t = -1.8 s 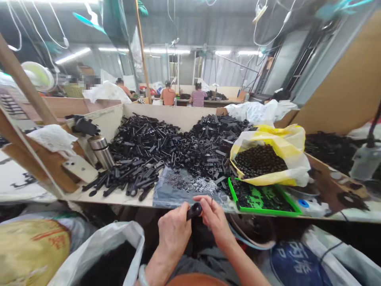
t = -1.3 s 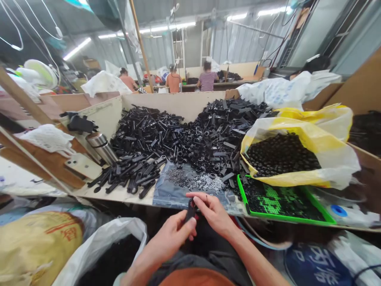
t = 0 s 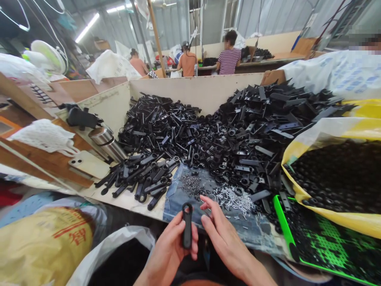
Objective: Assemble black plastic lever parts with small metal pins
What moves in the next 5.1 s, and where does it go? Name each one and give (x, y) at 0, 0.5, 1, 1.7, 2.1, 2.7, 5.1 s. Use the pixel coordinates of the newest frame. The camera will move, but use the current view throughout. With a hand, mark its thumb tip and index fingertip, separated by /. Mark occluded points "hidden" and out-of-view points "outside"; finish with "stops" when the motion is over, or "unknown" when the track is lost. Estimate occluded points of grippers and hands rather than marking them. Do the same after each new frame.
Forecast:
black plastic lever with ring end: (187, 226) (186, 223) (191, 221) (190, 216) (189, 217) (200, 213) (203, 168)
left hand: (187, 219)/(194, 212) (186, 209)/(195, 214) (190, 210)/(197, 212) (193, 207)/(193, 209) (192, 203)/(196, 219) (201, 197)/(202, 207) (204, 152)/(210, 156)
right hand: (205, 216)/(198, 201) (199, 218)/(192, 222) (201, 216)/(195, 225) (200, 211)/(195, 219) (199, 212)/(197, 222) (202, 207)/(209, 219) (222, 162)/(229, 172)

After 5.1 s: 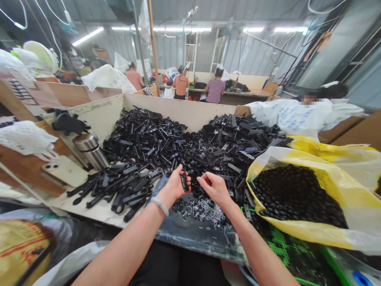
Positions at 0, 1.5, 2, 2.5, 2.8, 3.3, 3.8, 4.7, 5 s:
black plastic lever with ring end: (184, 181) (159, 258) (164, 237) (167, 220) (171, 218) (168, 220) (169, 217) (173, 218) (177, 225)
flat black plastic lever plate: hidden hidden hidden hidden hidden (223, 186) (173, 221) (177, 225) (178, 229)
left hand: (186, 166)/(191, 170) (164, 252)/(172, 259) unknown
right hand: (199, 176)/(204, 186) (193, 237)/(180, 228) (214, 184)/(211, 186) (219, 181)/(218, 183) (220, 185)/(217, 185) (215, 186)/(212, 187) (178, 222)/(177, 222) (182, 219)/(182, 223) (178, 213)/(176, 216)

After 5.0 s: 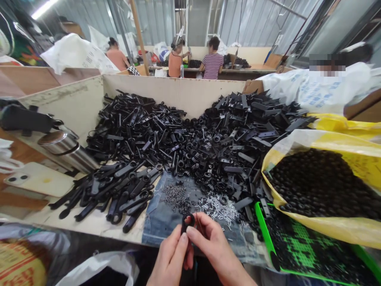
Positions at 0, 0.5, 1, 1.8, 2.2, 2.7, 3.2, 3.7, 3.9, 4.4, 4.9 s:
black plastic lever with ring end: (187, 234) (157, 224) hidden hidden hidden hidden hidden hidden hidden hidden hidden
flat black plastic lever plate: (188, 240) (159, 232) hidden hidden hidden hidden hidden hidden hidden hidden hidden
black plastic lever with ring end: hidden hidden hidden hidden hidden (185, 234) (164, 240) (168, 232) (172, 238) (185, 255) (184, 266)
small black plastic ring insert: hidden hidden hidden hidden hidden hidden hidden (180, 185) (189, 207) (191, 233) (193, 244)
left hand: (184, 237)/(179, 226) (158, 217)/(158, 206) (134, 188)/(134, 173) (175, 171)/(176, 174) (168, 176)/(166, 181) (183, 246)/(185, 243) (169, 231)/(183, 225) (168, 217)/(180, 217) (173, 220)/(182, 220) (189, 234)/(195, 236) (187, 241)/(198, 244)
right hand: (187, 225)/(185, 225) (195, 233)/(189, 232) (180, 228)/(176, 233) (193, 195)/(190, 195) (195, 213)/(189, 211) (183, 233)/(183, 234) (174, 190)/(171, 188) (182, 184)/(182, 187) (191, 198)/(190, 201) (201, 237)/(190, 227) (204, 247)/(189, 239)

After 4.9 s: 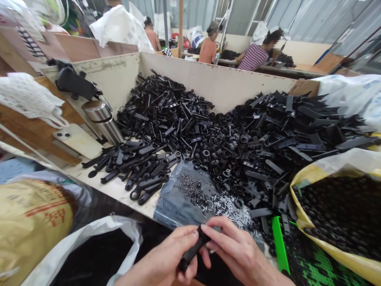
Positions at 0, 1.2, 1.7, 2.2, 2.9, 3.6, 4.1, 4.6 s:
black plastic lever with ring end: (192, 249) (201, 280) (204, 275) (205, 280) (195, 238) (184, 247) (186, 257) (181, 226)
small black plastic ring insert: (204, 234) hidden hidden hidden (197, 235) (192, 229) (195, 238) (185, 213)
left hand: (200, 229)/(207, 235) (211, 285)/outside (208, 282)/(206, 262) outside/(211, 273) (195, 248)/(198, 227) (195, 241)/(188, 228) (195, 246)/(198, 249) (192, 220)/(191, 228)

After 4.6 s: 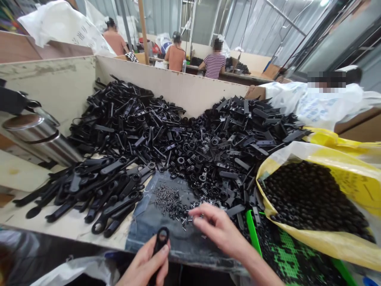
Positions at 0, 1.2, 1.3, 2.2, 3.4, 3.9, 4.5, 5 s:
black plastic lever with ring end: (158, 253) (150, 231) (152, 229) (161, 243) (160, 237) (161, 242) (168, 243) (173, 257)
small black plastic ring insert: (163, 235) (156, 221) (157, 219) (164, 230) (162, 224) (163, 228) (169, 227) (177, 236)
small metal pin: hidden (190, 194) (189, 187) (177, 241) (178, 227) (179, 231) (183, 234) hidden
left hand: (169, 242)/(171, 250) (159, 228)/(157, 230) (159, 226)/(157, 231) (177, 235)/(179, 249) (176, 227)/(179, 235) (177, 229)/(179, 240) (183, 230)/(182, 247) (178, 261)/(186, 248)
right hand: (195, 219)/(189, 216) (193, 196)/(190, 201) (192, 190)/(188, 193) (179, 241)/(175, 249) (181, 223)/(180, 231) (180, 230)/(180, 237) (185, 238)/(183, 237) (190, 238)/(189, 240)

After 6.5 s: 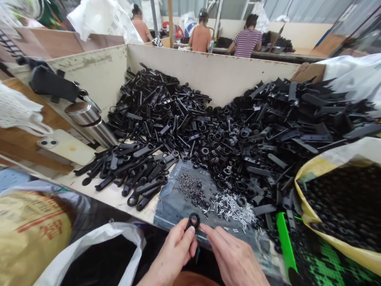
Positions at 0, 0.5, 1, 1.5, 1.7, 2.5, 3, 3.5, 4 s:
black plastic lever with ring end: (191, 230) (193, 230) (191, 230) (180, 207) (195, 218) (196, 216) (196, 217) (196, 217) (201, 228)
small black plastic ring insert: (194, 220) (195, 220) (193, 221) (186, 201) (199, 203) (194, 204) (195, 203) (195, 203) (203, 216)
flat black plastic lever plate: hidden hidden hidden hidden hidden (203, 220) (202, 218) (201, 218) (202, 233)
left hand: (198, 223)/(199, 234) (197, 227)/(197, 230) (195, 231)/(196, 225) (189, 208)/(186, 203) (204, 211)/(202, 204) (198, 213)/(201, 203) (203, 214)/(202, 207) (205, 215)/(202, 208) (208, 227)/(209, 219)
right hand: (218, 241)/(201, 227) (213, 241)/(199, 230) (206, 244)/(198, 236) (262, 230)/(256, 222) (273, 209)/(269, 212) (210, 227)/(203, 219) (208, 231)/(203, 218) (208, 231)/(201, 217) (205, 224)/(206, 218)

